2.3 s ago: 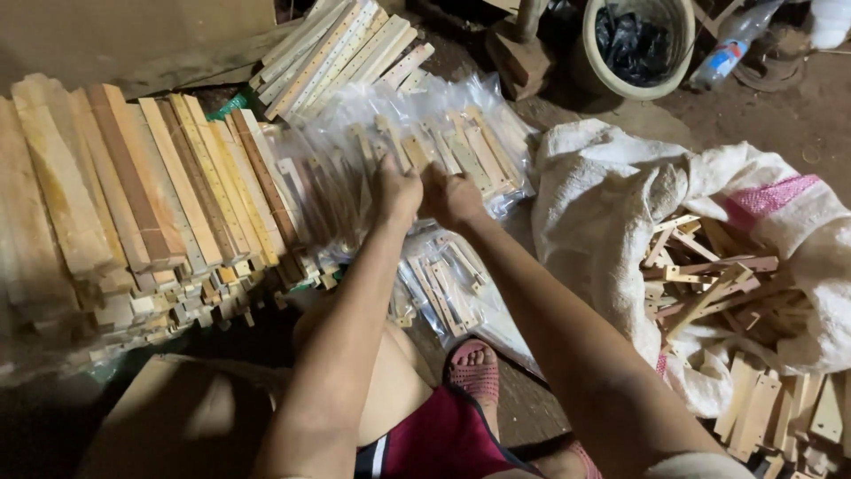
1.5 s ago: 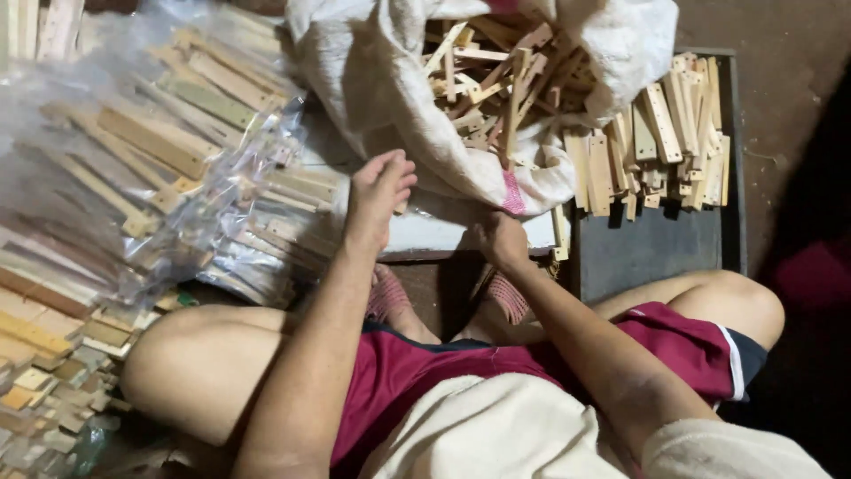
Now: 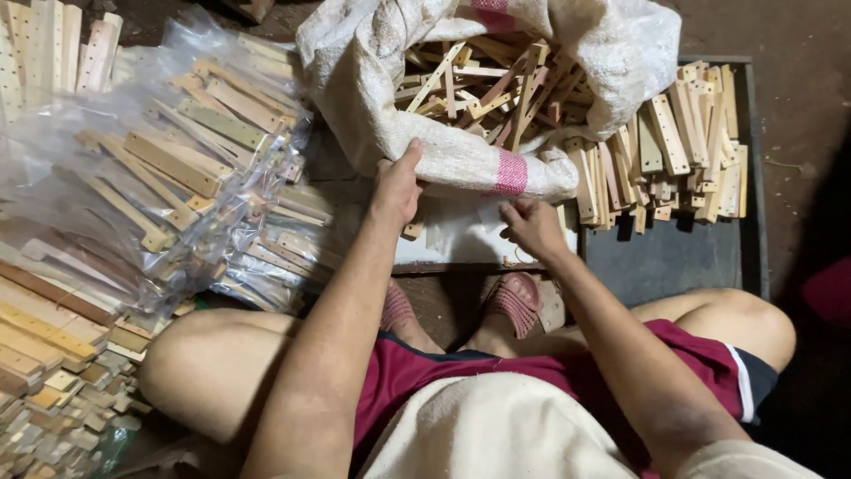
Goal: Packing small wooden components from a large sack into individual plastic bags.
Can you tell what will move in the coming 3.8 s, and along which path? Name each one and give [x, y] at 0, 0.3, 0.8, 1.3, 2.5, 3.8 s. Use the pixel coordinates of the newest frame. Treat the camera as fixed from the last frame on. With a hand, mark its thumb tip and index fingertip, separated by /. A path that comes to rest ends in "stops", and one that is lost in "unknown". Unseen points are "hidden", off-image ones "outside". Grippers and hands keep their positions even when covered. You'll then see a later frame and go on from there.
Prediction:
clear plastic bag: [489, 221] [501, 222] [477, 159] [464, 186] [495, 200] [500, 226]
left hand: [418, 144]/[403, 157] [457, 211]/[427, 217] [443, 111]/[453, 113] [438, 135]/[430, 119] [480, 176]/[475, 165] [494, 176]/[494, 171]
right hand: [502, 206]/[503, 222] [557, 155]/[560, 179] [503, 166]/[500, 116] [479, 199]/[494, 202] [504, 133]/[515, 176] [513, 216]/[512, 191]

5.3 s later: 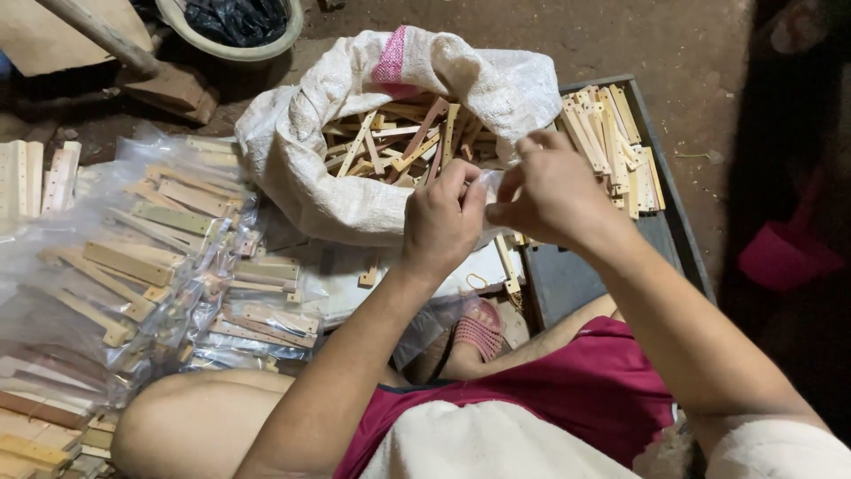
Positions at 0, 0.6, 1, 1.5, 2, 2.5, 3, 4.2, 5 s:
clear plastic bag: [487, 210] [480, 206] [484, 205] [492, 216] [481, 205] [499, 173] [354, 243] [381, 235] [397, 241]
greenish wooden block: [561, 158] [561, 158] [583, 152] [504, 215] [465, 212] [424, 209] hidden hidden hidden
tan wooden block: [495, 194] [475, 209] [477, 210] [458, 205] [437, 199] [414, 194] hidden hidden hidden
pink L-shaped wooden strip: hidden hidden hidden hidden hidden hidden hidden [478, 150] [480, 229]
left hand: [481, 179]/[481, 182] [455, 179]/[457, 182] [463, 179]/[462, 179] [477, 188]/[476, 189] [471, 201]/[471, 208] [380, 155]/[388, 154] [387, 249]/[319, 222] [355, 223]/[363, 222] [371, 223]/[375, 222]
right hand: [480, 215]/[504, 207] [583, 167]/[590, 183] [607, 170]/[608, 179] [530, 216]/[546, 213] [480, 192]/[472, 182] [529, 141]/[524, 123] [333, 220]/[383, 233] [465, 148]/[486, 154] [565, 265]/[551, 266]

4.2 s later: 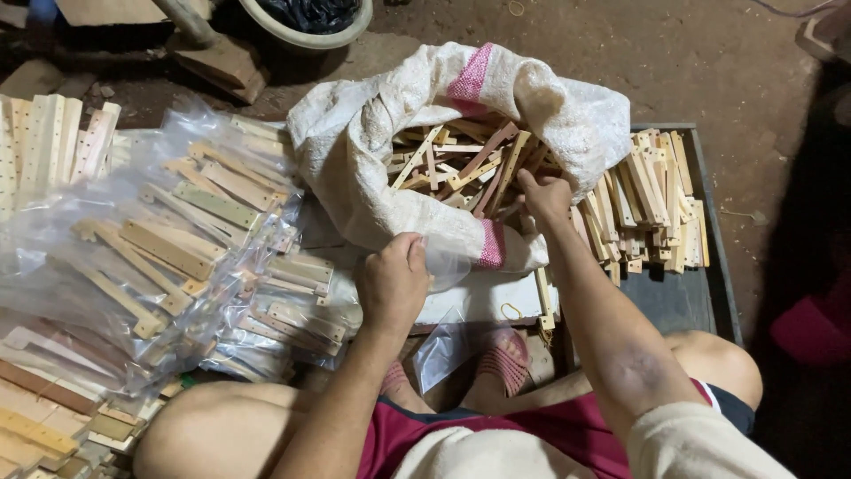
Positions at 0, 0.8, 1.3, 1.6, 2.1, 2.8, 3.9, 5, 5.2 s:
clear plastic bag: [443, 263] [458, 272] [451, 288] [452, 260] [448, 271] [453, 288] [459, 266] [399, 209] [397, 218]
pink L-shaped wooden strip: [529, 180] [561, 280] [461, 262] [456, 266] [447, 275] hidden hidden [415, 247] [411, 249]
yellowish L-shaped wooden strip: [508, 170] [508, 170] [508, 170] [508, 170] [510, 151] [478, 271] hidden hidden hidden
left hand: [420, 247]/[424, 245] [435, 249]/[436, 248] [445, 248]/[451, 248] [433, 245]/[439, 240] [430, 247]/[433, 240] [442, 264]/[448, 257] [452, 266]/[452, 249] [434, 202]/[382, 180] [413, 203]/[399, 194]
right hand: [519, 177]/[536, 185] [657, 339]/[636, 334] [447, 269]/[457, 278] [459, 233]/[462, 235] [497, 178]/[507, 177] [464, 277]/[474, 266] [466, 231]/[459, 241] [416, 311]/[426, 291] [399, 323]/[411, 306]

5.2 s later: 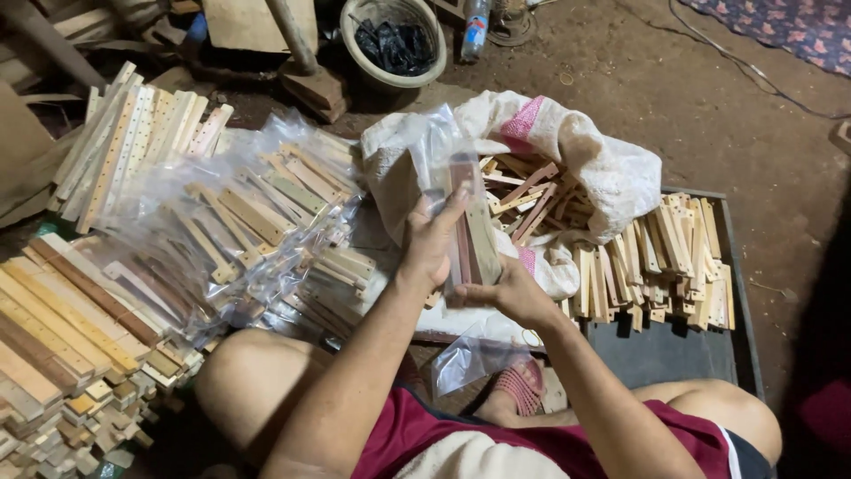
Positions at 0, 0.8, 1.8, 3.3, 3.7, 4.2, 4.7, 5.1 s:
clear plastic bag: [455, 206] [311, 236] hidden hidden hidden hidden hidden hidden
clear plastic bag: [465, 361] [465, 361] [465, 361] [496, 245] [491, 257] [476, 270] [477, 268] [475, 280]
pink L-shaped wooden strip: [463, 233] [305, 231] hidden hidden hidden hidden hidden hidden
left hand: [471, 193]/[458, 190] [326, 236]/[324, 249] [294, 227]/[304, 225] [500, 219]/[463, 213] [480, 231]/[481, 235] [465, 239]/[467, 236] [469, 231]/[468, 229] [474, 230]/[473, 229]
right hand: [444, 295]/[455, 283] [319, 279]/[340, 263] [283, 247]/[278, 212] [517, 240]/[528, 243] [515, 235]/[514, 248] [504, 242]/[507, 262] [533, 195]/[539, 207] [542, 198]/[548, 194]

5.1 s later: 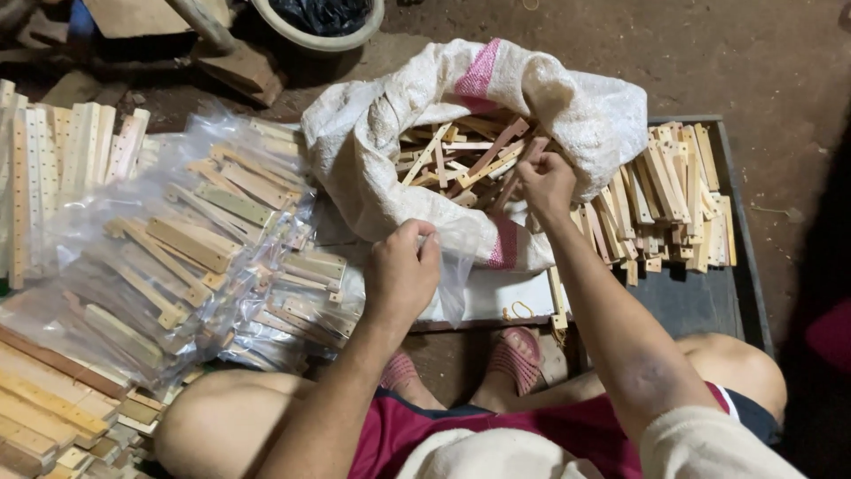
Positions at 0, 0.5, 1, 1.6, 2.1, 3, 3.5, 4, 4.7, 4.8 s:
clear plastic bag: [452, 277] [456, 300] [472, 318] [480, 306] [462, 303] [480, 304] [431, 300] [451, 307] [497, 292] [496, 293]
reddish-brown L-shaped wooden strip: [519, 176] [565, 217] [485, 286] [532, 271] [493, 174] [475, 199] stops
pale L-shaped wooden strip: [556, 297] [556, 297] [556, 297] [556, 297] [556, 305] [558, 329] [474, 304] [489, 318] stops
left hand: [435, 243]/[435, 238] [446, 240]/[445, 247] [465, 248]/[469, 245] [467, 262]/[471, 254] [434, 258]/[440, 256] [453, 264]/[459, 262] [406, 260]/[410, 257] [422, 266]/[426, 263] [477, 252]/[479, 252] [477, 253]/[480, 254]
right hand: [518, 169]/[525, 163] [591, 197]/[598, 177] [480, 296]/[488, 285] [571, 221]/[567, 207] [529, 180]/[520, 183] [554, 358]/[561, 370] [497, 321]/[506, 318] [570, 273]/[581, 271] [554, 276]/[575, 270] [566, 271]/[575, 270]

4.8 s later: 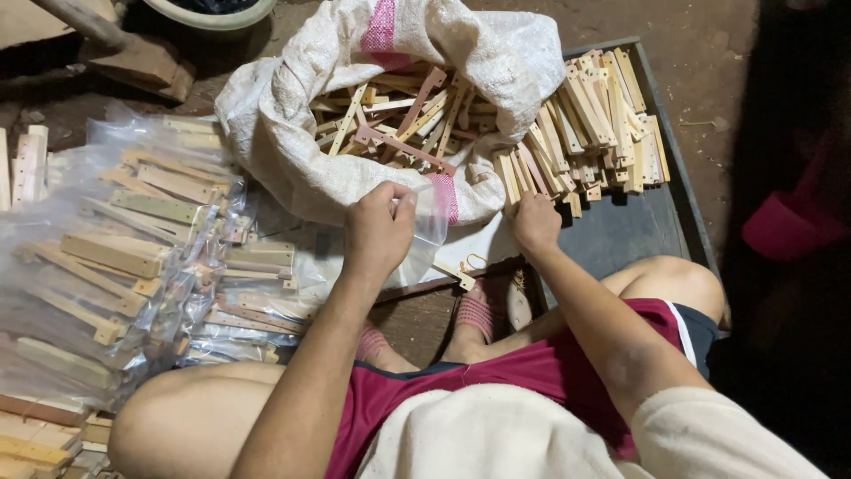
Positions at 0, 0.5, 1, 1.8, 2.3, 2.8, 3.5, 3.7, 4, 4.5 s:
clear plastic bag: [424, 233] [426, 232] [434, 235] [451, 202] [461, 202] [459, 198] [445, 211] [444, 204] [450, 187] [492, 99]
light wooden block: [508, 180] [508, 175] [469, 202] hidden hidden hidden hidden hidden hidden [391, 169]
light wooden block: hidden hidden hidden [518, 181] [518, 181] [515, 180] [468, 188] [453, 192] [445, 177] [421, 129]
left hand: [410, 203]/[413, 204] [409, 203]/[412, 203] [424, 189]/[428, 189] [434, 172]/[441, 172] [447, 181]/[450, 178] [446, 179]/[448, 175] [437, 168]/[440, 164] [437, 164]/[441, 160] [436, 157]/[441, 161] [348, 136]/[381, 130]
right hand: [516, 213]/[524, 210] [516, 210]/[528, 213] [519, 166]/[518, 162] [531, 199]/[537, 194] [523, 217]/[527, 217] [522, 214]/[530, 218] [490, 173]/[495, 175] [459, 193]/[466, 193] [435, 160]/[434, 141] [586, 70]/outside

